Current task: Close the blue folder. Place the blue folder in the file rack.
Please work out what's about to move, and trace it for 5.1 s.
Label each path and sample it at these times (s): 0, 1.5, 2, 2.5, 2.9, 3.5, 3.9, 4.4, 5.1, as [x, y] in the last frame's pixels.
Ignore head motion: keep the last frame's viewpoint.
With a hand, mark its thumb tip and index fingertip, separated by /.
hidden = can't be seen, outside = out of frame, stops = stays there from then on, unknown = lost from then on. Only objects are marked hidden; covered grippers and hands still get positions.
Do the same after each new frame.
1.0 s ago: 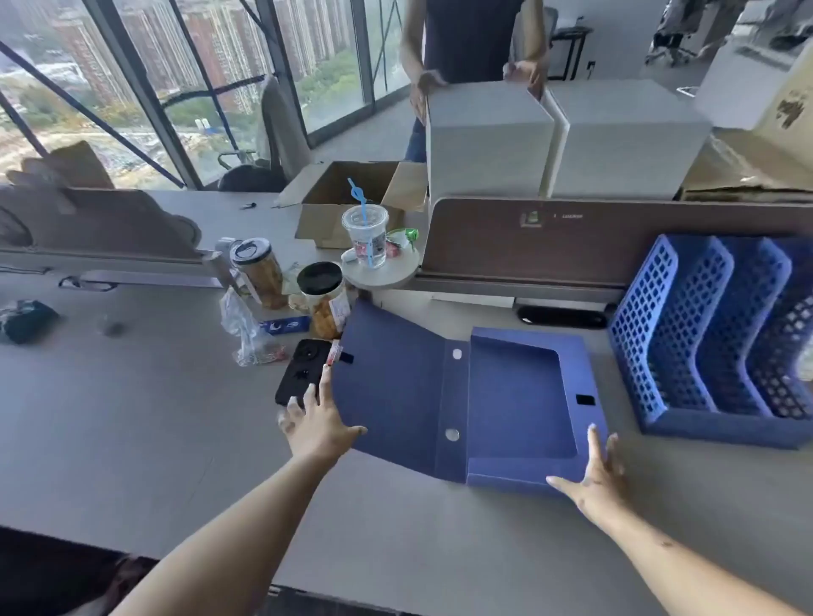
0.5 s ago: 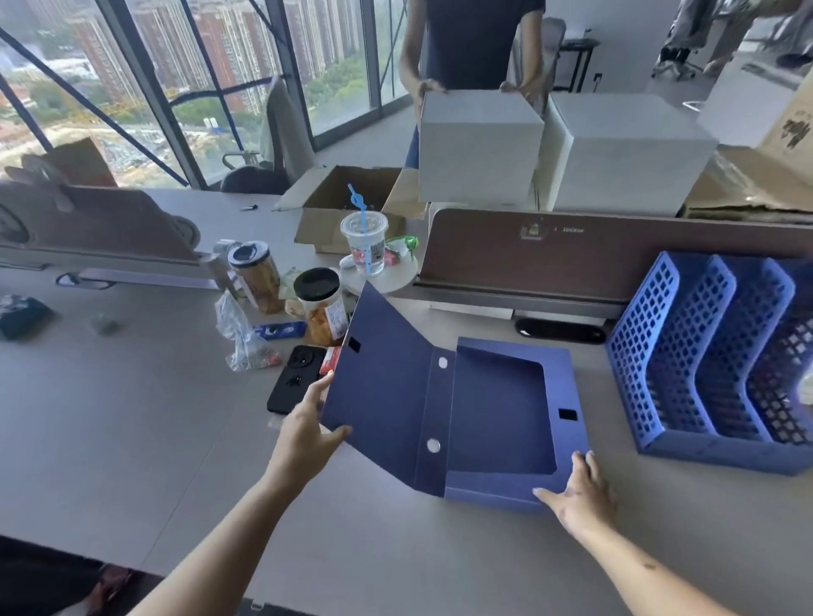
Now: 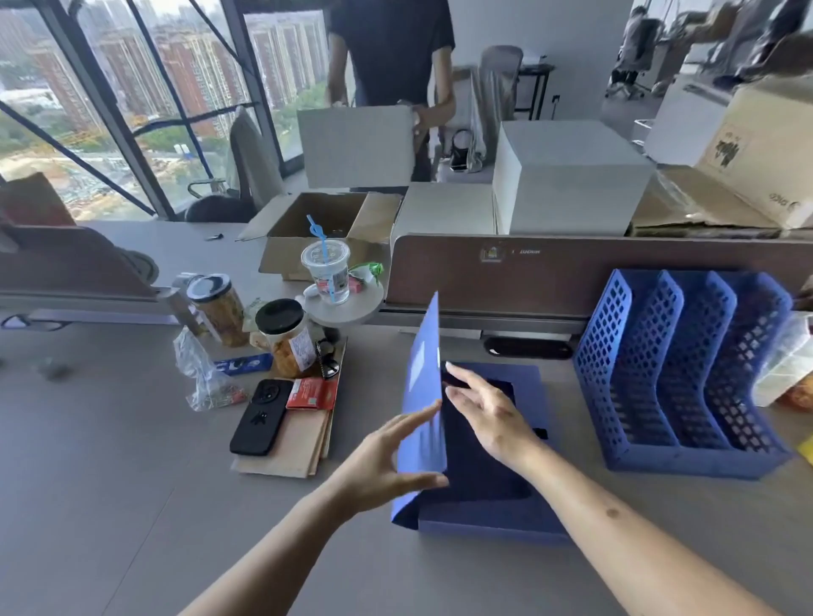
blue box folder: [467, 442] [498, 444] [498, 445] [492, 448] [495, 416] [664, 398] [792, 408] [779, 351] [723, 307]
left hand: [447, 477]/[439, 401] [476, 459]/[432, 407] [479, 460]/[435, 404] [480, 461]/[429, 403] [470, 441]/[418, 384] [617, 441]/[558, 349] [802, 334]/[694, 293] [807, 274]/[718, 248] [752, 326]/[702, 247]
right hand: [449, 390]/[444, 365] [554, 461]/[559, 434] [551, 439]/[550, 439] [537, 451]/[557, 441] [550, 396]/[559, 393] [722, 383]/[744, 378] outside [790, 355]/outside [700, 377]/[754, 375]

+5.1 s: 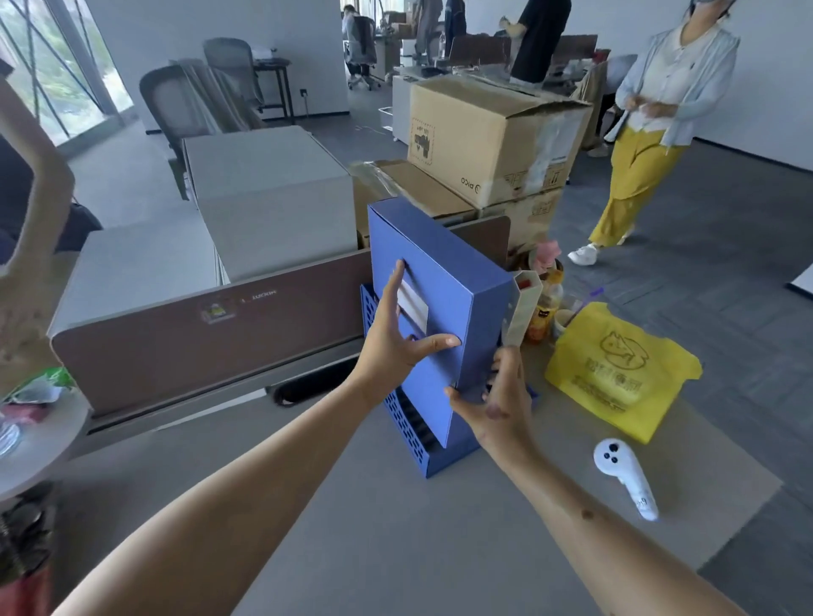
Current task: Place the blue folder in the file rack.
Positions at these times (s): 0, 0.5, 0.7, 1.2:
blue box folder: [440, 318] [431, 334] [424, 339] [422, 340]
left hand: [460, 338]/[405, 261] [447, 378]/[399, 298] [444, 387]/[394, 309] [438, 386]/[397, 322]
right hand: [446, 389]/[483, 370] [435, 414]/[467, 400] [432, 423]/[461, 404] [424, 422]/[457, 404]

